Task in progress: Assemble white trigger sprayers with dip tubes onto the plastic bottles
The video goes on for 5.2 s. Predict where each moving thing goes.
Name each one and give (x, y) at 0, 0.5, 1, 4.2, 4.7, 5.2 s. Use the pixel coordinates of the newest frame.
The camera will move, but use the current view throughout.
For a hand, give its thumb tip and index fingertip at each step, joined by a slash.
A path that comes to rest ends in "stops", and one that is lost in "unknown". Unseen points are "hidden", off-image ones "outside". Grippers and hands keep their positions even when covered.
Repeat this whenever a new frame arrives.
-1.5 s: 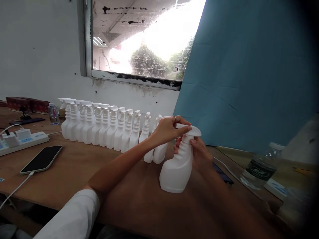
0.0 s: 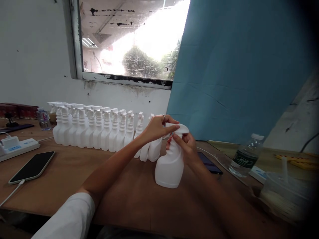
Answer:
white plastic bottle: (170, 165) (170, 166) hidden (163, 144) (163, 144) (174, 152)
white trigger sprayer: (179, 129) (180, 130) hidden (167, 121) (167, 121) (177, 123)
left hand: (180, 126)/(178, 126) (181, 127)/(178, 126) (196, 195)/(190, 195) (175, 181)/(175, 177) (168, 168)/(171, 169) (168, 165)/(168, 159)

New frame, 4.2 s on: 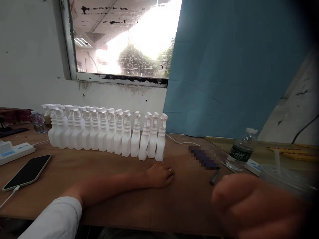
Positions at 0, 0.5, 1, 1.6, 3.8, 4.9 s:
white plastic bottle: (160, 143) (160, 143) (171, 149) (172, 153) (171, 134) (171, 134)
white trigger sprayer: (164, 119) (164, 119) (174, 120) (177, 124) (180, 147) (162, 159)
thin translucent dip tube: hidden hidden hidden hidden (197, 192) (186, 180)
left hand: (173, 178)/(174, 174) (166, 166)/(170, 166) (166, 163)/(166, 157) (172, 171)/(170, 158) (170, 147)/(171, 146) (161, 150)/(164, 160)

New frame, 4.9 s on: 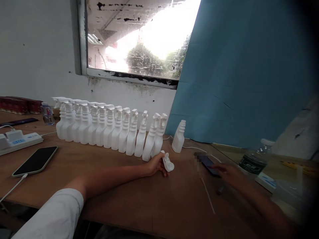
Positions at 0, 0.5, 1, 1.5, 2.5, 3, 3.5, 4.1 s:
white trigger sprayer: (167, 163) (167, 165) (167, 162) (168, 164) (167, 165) (169, 168) (169, 164) (175, 167)
small screwdriver: (221, 189) (211, 181) (199, 171) (190, 181) (193, 179) (189, 197) (199, 189) (198, 181)
left hand: (166, 153)/(169, 164) (166, 153)/(168, 163) (172, 159)/(170, 162) (172, 160)/(171, 164) (170, 162)/(170, 168) (173, 167)/(173, 170) (175, 159)/(171, 162) (179, 176)/(175, 163)

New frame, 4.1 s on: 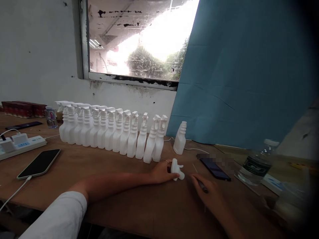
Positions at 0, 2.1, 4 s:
white plastic bottle: (158, 145) (187, 155) (197, 163)
white trigger sprayer: (176, 169) (179, 181) (179, 181)
white trigger sprayer: (164, 121) (224, 137) (248, 137)
small screwdriver: (200, 184) hidden (206, 131)
left hand: (181, 179)/(177, 165) (172, 160)/(171, 152) (175, 166)/(179, 161)
right hand: (193, 177)/(188, 178) (212, 137)/(210, 139) (244, 144)/(222, 133)

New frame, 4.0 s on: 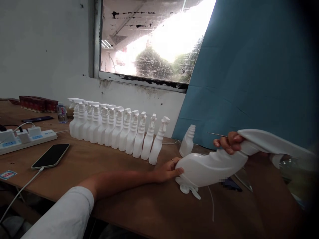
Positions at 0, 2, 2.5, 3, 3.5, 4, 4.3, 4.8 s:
white plastic bottle: (208, 169) (177, 138) (180, 139) stops
white trigger sprayer: (186, 186) (186, 186) (186, 186) (187, 185) (187, 179) (187, 174) (188, 171) (188, 165)
white trigger sprayer: (269, 146) (214, 154) (208, 156) (211, 155) (205, 156) (196, 160) (179, 165) (174, 163)
thin translucent dip tube: hidden (229, 201) (225, 197) (223, 202) (222, 204) (226, 211) stops
small screwdriver: (219, 135) hidden hidden hidden (215, 165) (213, 168) (193, 172) (215, 165)
left hand: (184, 170)/(187, 165) (177, 153)/(172, 150) (181, 154)/(175, 150) (189, 195)/(190, 188) (182, 178)/(181, 177) (184, 166)/(181, 164) (181, 160)/(182, 163) (175, 153)/(175, 164)
right hand: (264, 153)/(238, 140) (210, 155)/(216, 163) (204, 159)/(207, 158) (210, 159)/(210, 157) (206, 159)/(206, 158) (201, 160)/(201, 158) (184, 166)/(180, 159) (204, 156)/(206, 164)

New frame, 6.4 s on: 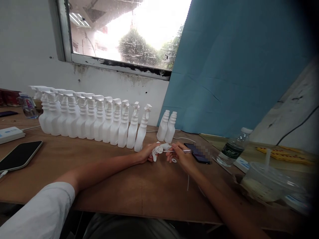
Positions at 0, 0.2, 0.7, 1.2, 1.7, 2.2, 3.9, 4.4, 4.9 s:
white plastic bottle: (141, 135) (141, 135) (141, 135) (141, 135) (141, 136) (174, 138) hidden (156, 124) (157, 126)
white trigger sprayer: (158, 151) (156, 149) (161, 148) (164, 157) stops
white trigger sprayer: (148, 109) (148, 109) (148, 109) (148, 109) (149, 110) (203, 127) (221, 116) (195, 129) (190, 132)
thin translucent dip tube: hidden hidden hidden hidden hidden hidden (208, 155) (202, 169) (194, 168)
small screwdriver: (179, 151) (176, 154) (188, 150) (184, 143) (157, 119) hidden (209, 130) (205, 137) (195, 138)
left hand: (161, 142)/(159, 153) (158, 139)/(158, 151) (161, 146)/(160, 145) (166, 156)/(164, 151) (164, 153)/(162, 149) (165, 150)/(158, 138) unknown
right hand: (173, 144)/(171, 150) (169, 149)/(164, 150) (183, 143)/(172, 148) (174, 135)/(171, 141) (146, 117)/(149, 116) (193, 128)/(195, 129) (220, 121)/(222, 128) (195, 129)/(199, 138) (189, 134)/(191, 134)

